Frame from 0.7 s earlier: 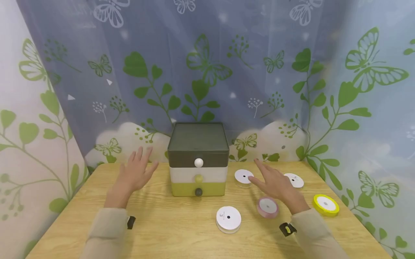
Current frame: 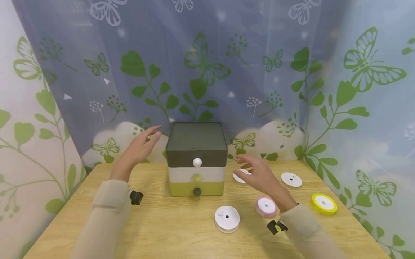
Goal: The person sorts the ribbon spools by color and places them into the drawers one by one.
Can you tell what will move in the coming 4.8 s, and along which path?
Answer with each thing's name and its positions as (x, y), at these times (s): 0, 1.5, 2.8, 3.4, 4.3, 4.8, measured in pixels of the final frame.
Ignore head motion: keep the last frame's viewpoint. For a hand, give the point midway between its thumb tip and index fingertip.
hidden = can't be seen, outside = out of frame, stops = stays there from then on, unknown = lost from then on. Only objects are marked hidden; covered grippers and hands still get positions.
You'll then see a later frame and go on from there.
left hand: (163, 129) (176, 136) (173, 141) stops
right hand: (233, 162) (202, 163) (195, 161) (195, 163) (195, 168) (196, 170)

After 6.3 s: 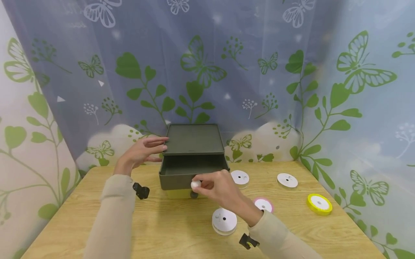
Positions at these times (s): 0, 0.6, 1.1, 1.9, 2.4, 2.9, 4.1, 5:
dark green drawer with white knob: (195, 178) (195, 183) (195, 185) (194, 189) stops
right hand: (194, 182) (194, 189) (194, 191) (192, 198) (195, 198) (226, 179) (254, 203) (251, 205)

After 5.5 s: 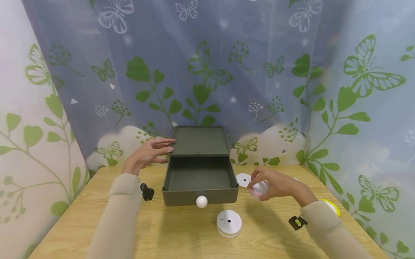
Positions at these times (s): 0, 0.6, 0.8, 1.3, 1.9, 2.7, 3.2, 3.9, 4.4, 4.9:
pink ribbon spool: (259, 189) (256, 174) (252, 170) (236, 159) (222, 159) (208, 167) (202, 171) (197, 174) stops
right hand: (252, 191) (247, 178) (245, 173) (231, 163) (217, 165) (204, 173) (198, 175) (193, 179) stops

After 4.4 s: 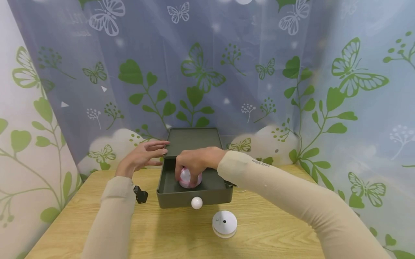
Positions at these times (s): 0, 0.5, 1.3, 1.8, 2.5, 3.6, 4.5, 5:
right hand: (186, 182) (186, 182) (183, 180) (185, 175) (193, 185) (199, 208) (196, 202) (196, 195)

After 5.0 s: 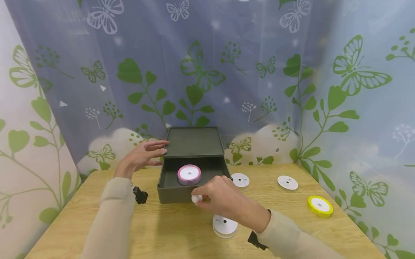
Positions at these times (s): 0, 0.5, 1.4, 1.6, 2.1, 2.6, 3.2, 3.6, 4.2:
dark green drawer with white knob: (195, 189) (195, 184) (194, 173) (194, 171) (194, 168) (194, 166) stops
right hand: (196, 195) (195, 189) (193, 176) (193, 173) (193, 170) (193, 168) (193, 166) (193, 166) (193, 177)

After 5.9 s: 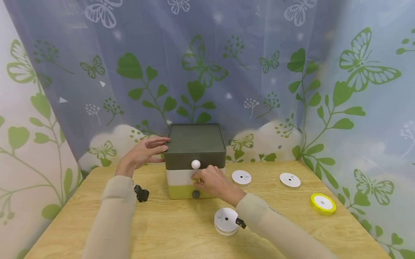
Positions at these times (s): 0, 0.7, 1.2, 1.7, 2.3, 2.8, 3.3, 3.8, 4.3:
white drawer with yellow-green knob: (195, 178) (195, 179) (195, 180) (195, 181) (195, 183) (196, 187) (196, 191) (196, 194) (196, 196)
right hand: (195, 181) (196, 183) (195, 183) (196, 185) (196, 188) (196, 192) (199, 198) (198, 203) (199, 205)

